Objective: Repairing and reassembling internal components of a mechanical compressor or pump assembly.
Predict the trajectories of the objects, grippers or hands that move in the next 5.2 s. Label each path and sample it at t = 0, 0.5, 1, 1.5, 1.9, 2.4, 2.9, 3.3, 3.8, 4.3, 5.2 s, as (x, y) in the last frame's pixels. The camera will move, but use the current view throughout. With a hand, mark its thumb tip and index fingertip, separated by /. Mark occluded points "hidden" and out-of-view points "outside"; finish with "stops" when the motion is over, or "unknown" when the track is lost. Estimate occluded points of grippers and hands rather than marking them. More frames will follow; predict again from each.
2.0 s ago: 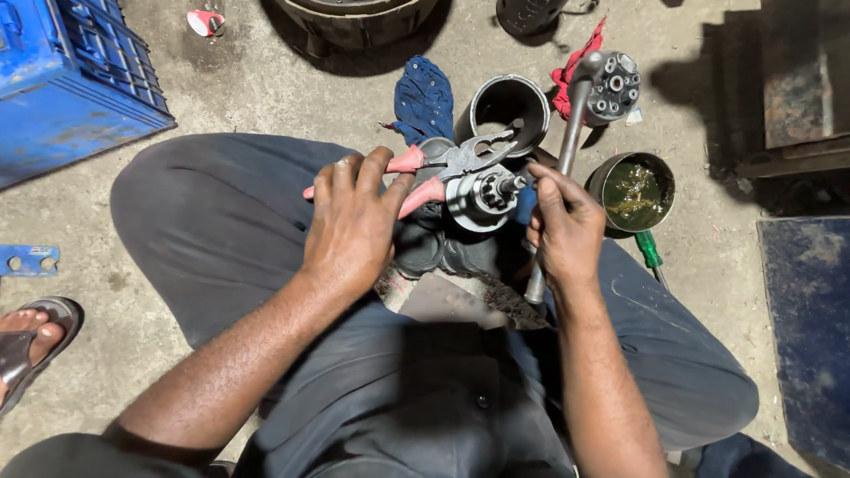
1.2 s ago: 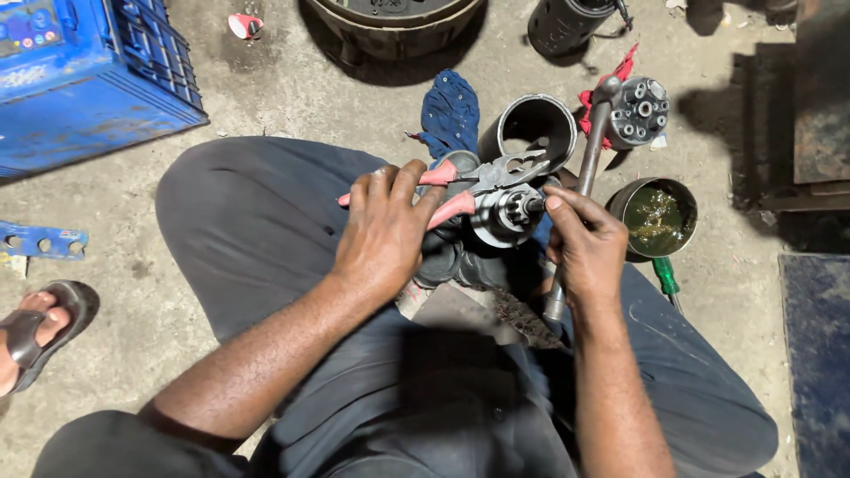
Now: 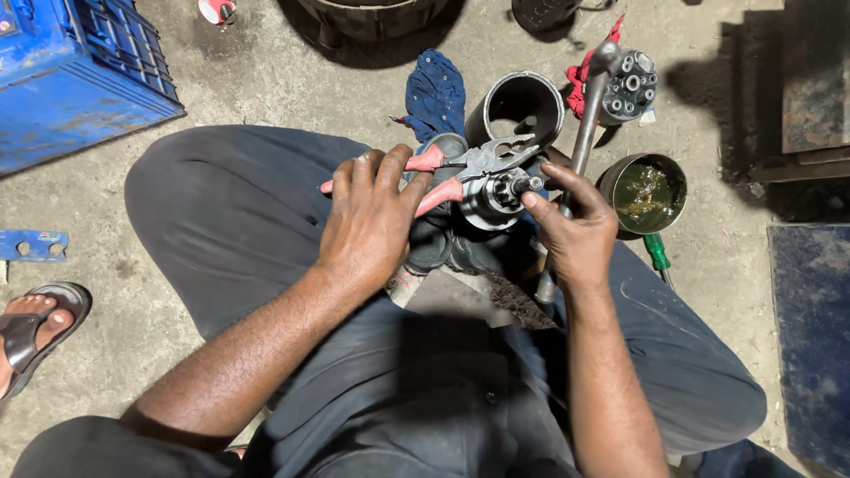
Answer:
pliers with pink handles: (460, 170) (460, 171) (459, 171) (468, 185) stops
ball-peen hammer: (582, 150) (577, 149) (577, 149) (595, 150) (597, 145) (601, 145) (599, 141) (595, 141) (589, 140) (570, 146) (558, 147)
left hand: (396, 217)/(423, 171) (394, 219)/(423, 173) (392, 219)/(424, 172) (413, 215)/(434, 170) (427, 212)/(435, 169) stops
right hand: (526, 201)/(544, 171) (527, 196)/(539, 173) (527, 197)/(540, 174) (551, 197)/(557, 174) (548, 191)/(553, 171) (549, 195)/(557, 172) (547, 188)/(554, 169) (545, 188)/(550, 169) (542, 186)/(548, 166) (543, 186)/(541, 164) (536, 190)/(540, 173)

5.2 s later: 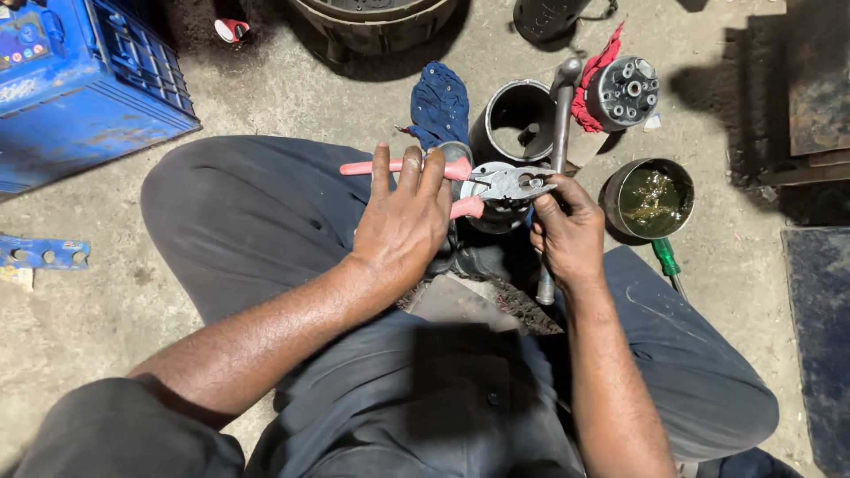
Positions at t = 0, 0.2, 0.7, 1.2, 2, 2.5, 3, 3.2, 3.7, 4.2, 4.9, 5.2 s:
pliers with pink handles: (474, 186) (474, 186) (473, 187) (472, 185) (471, 185) (471, 183) (470, 178) (472, 179) (475, 179) (476, 181) (464, 173) (465, 171)
ball-peen hammer: (559, 151) (560, 152) (559, 149) (562, 148) (562, 145) (571, 150) (648, 196) (578, 217) (589, 216) (587, 224) (554, 221) (551, 231)
left hand: (433, 212)/(435, 168) (432, 211)/(432, 169) (432, 215)/(437, 167) (432, 211)/(438, 164) (433, 214)/(437, 167) (434, 209)/(435, 162) (432, 207)/(428, 162) (432, 204)/(430, 160) (432, 202)/(429, 165) (433, 201)/(431, 158) (429, 199)/(430, 156) (428, 192)/(427, 158)
right hand: (539, 195)/(542, 178) (539, 194)/(541, 179) (539, 192)/(541, 177) (541, 190)/(540, 178) (540, 191)/(542, 175) (551, 191)/(562, 163) (661, 276)/(673, 224) (606, 284)/(614, 233) (606, 287)/(615, 231) (599, 294)/(606, 245) (577, 286)/(582, 241) (591, 281)/(603, 235)

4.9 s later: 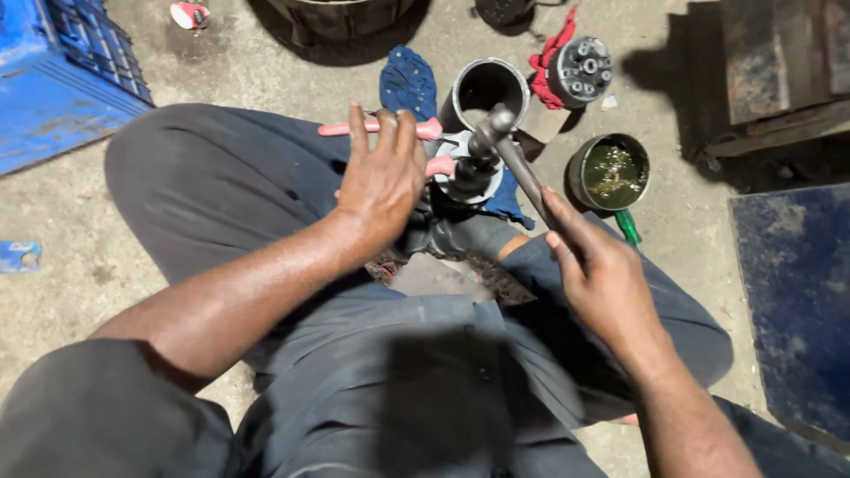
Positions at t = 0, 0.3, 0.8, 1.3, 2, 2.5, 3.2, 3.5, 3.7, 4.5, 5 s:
pliers with pink handles: (438, 146) (440, 145) (437, 123) (444, 114) (516, 228) (522, 237) (467, 178) (462, 155) (451, 159) (458, 156) (452, 147)
ball-peen hammer: (526, 179) (523, 188) (596, 156) (552, 182) (558, 204) stops
left hand: (407, 173)/(405, 131) (405, 167)/(402, 133) (406, 152)/(401, 131) (402, 143)/(405, 116) (495, 202)/(483, 176) (499, 126)/(504, 96) (467, 272)/(443, 179) (449, 249)/(429, 159) (437, 250)/(420, 160) (443, 211)/(422, 169) (425, 200)/(414, 155)
right hand: (551, 241)/(553, 196) (563, 234)/(571, 188) (605, 213)/(621, 178) (545, 201)/(550, 183) (508, 220)/(491, 201) (511, 254)/(503, 230) (461, 226)/(443, 183) (443, 188)/(429, 157) (437, 181)/(425, 160) (447, 178)/(431, 158) (449, 171)/(429, 146)

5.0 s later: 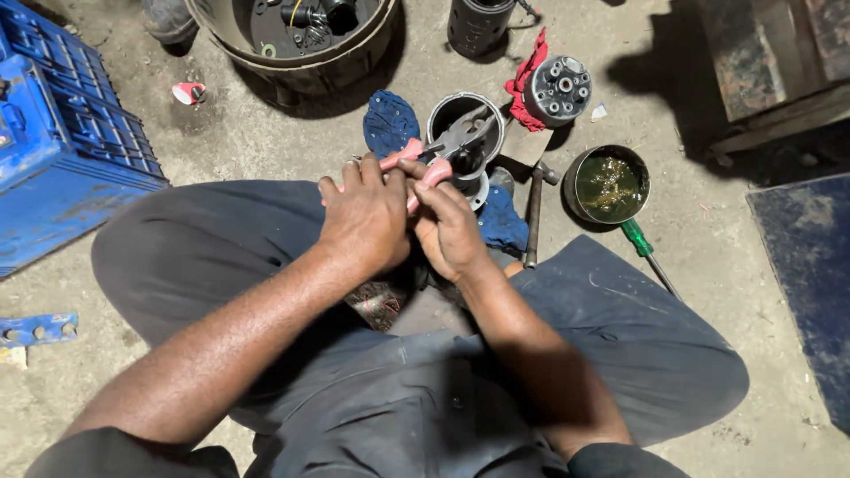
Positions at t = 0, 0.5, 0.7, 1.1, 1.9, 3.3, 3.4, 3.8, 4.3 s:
pliers with pink handles: (425, 162) (431, 150) (427, 147) (420, 145) (457, 242) (471, 189) (474, 188) (471, 188) (467, 187)
left hand: (406, 217)/(391, 175) (391, 200)/(382, 161) (377, 195)/(380, 163) (388, 179)/(395, 145) (448, 188)/(450, 154) (477, 146)/(468, 122) (476, 145)/(467, 123) (475, 147)/(467, 124) (470, 151)/(460, 127)
right hand: (423, 185)/(403, 165) (428, 172)/(409, 161) (450, 148)/(437, 182) (398, 57)/(422, 102) (450, 255)/(438, 226) (487, 208)/(433, 187) (485, 206)/(433, 187) (483, 208)/(432, 185) (475, 209)/(433, 188)

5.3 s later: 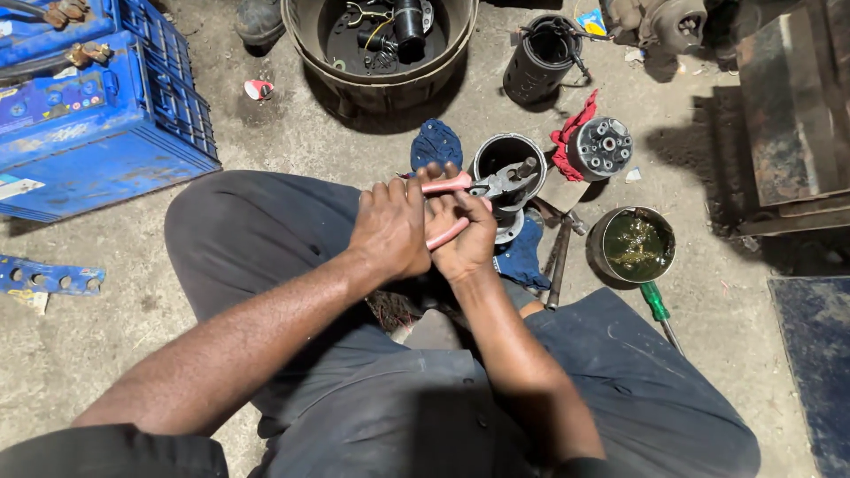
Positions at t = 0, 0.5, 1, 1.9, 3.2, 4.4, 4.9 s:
pliers with pink handles: (469, 194) (472, 189) (472, 187) (474, 191) (465, 252) (494, 225) (478, 208)
left hand: (412, 239)/(408, 182) (424, 231)/(412, 168) (425, 236)/(417, 172) (442, 249)/(427, 180) (481, 188)/(478, 156) (523, 181)/(518, 162) (456, 257)/(443, 188)
right hand: (457, 192)/(448, 168) (462, 191)/(457, 168) (463, 190)/(456, 168) (471, 192)/(461, 174) (464, 269)/(443, 239) (494, 221)/(467, 209) (485, 211)/(449, 212)

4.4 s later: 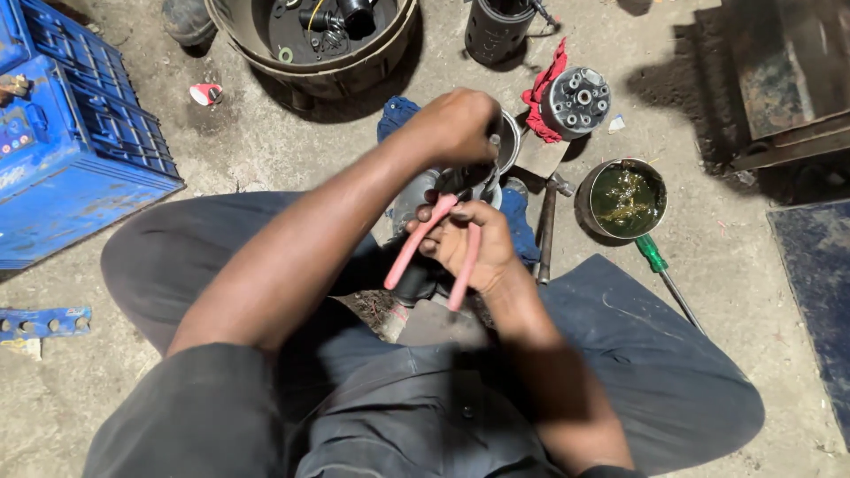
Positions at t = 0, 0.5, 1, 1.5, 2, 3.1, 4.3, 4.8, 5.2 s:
pliers with pink handles: (458, 212) (437, 198) (427, 195) (432, 186) (432, 190) (431, 184) (452, 200) stops
ball-peen hammer: (549, 222) (549, 222) (546, 220) (591, 222) (642, 157) (513, 172) (580, 149) (716, 315) (735, 320)
left hand: (484, 159)/(476, 138) (422, 253)/(396, 182) (412, 234)/(389, 174) (422, 239)/(389, 169) (424, 224)/(390, 171) (433, 217)/(389, 164) (466, 255)/(419, 193) (459, 248)/(418, 199) (464, 247)/(422, 197)
right hand: (457, 209)/(427, 200) (444, 201)/(408, 206) (538, 220)/(544, 228) (584, 260)/(577, 259) (624, 215)/(624, 173) (539, 220)/(552, 186) (589, 224)/(597, 181) (735, 295)/(689, 280) (626, 274)/(633, 281)

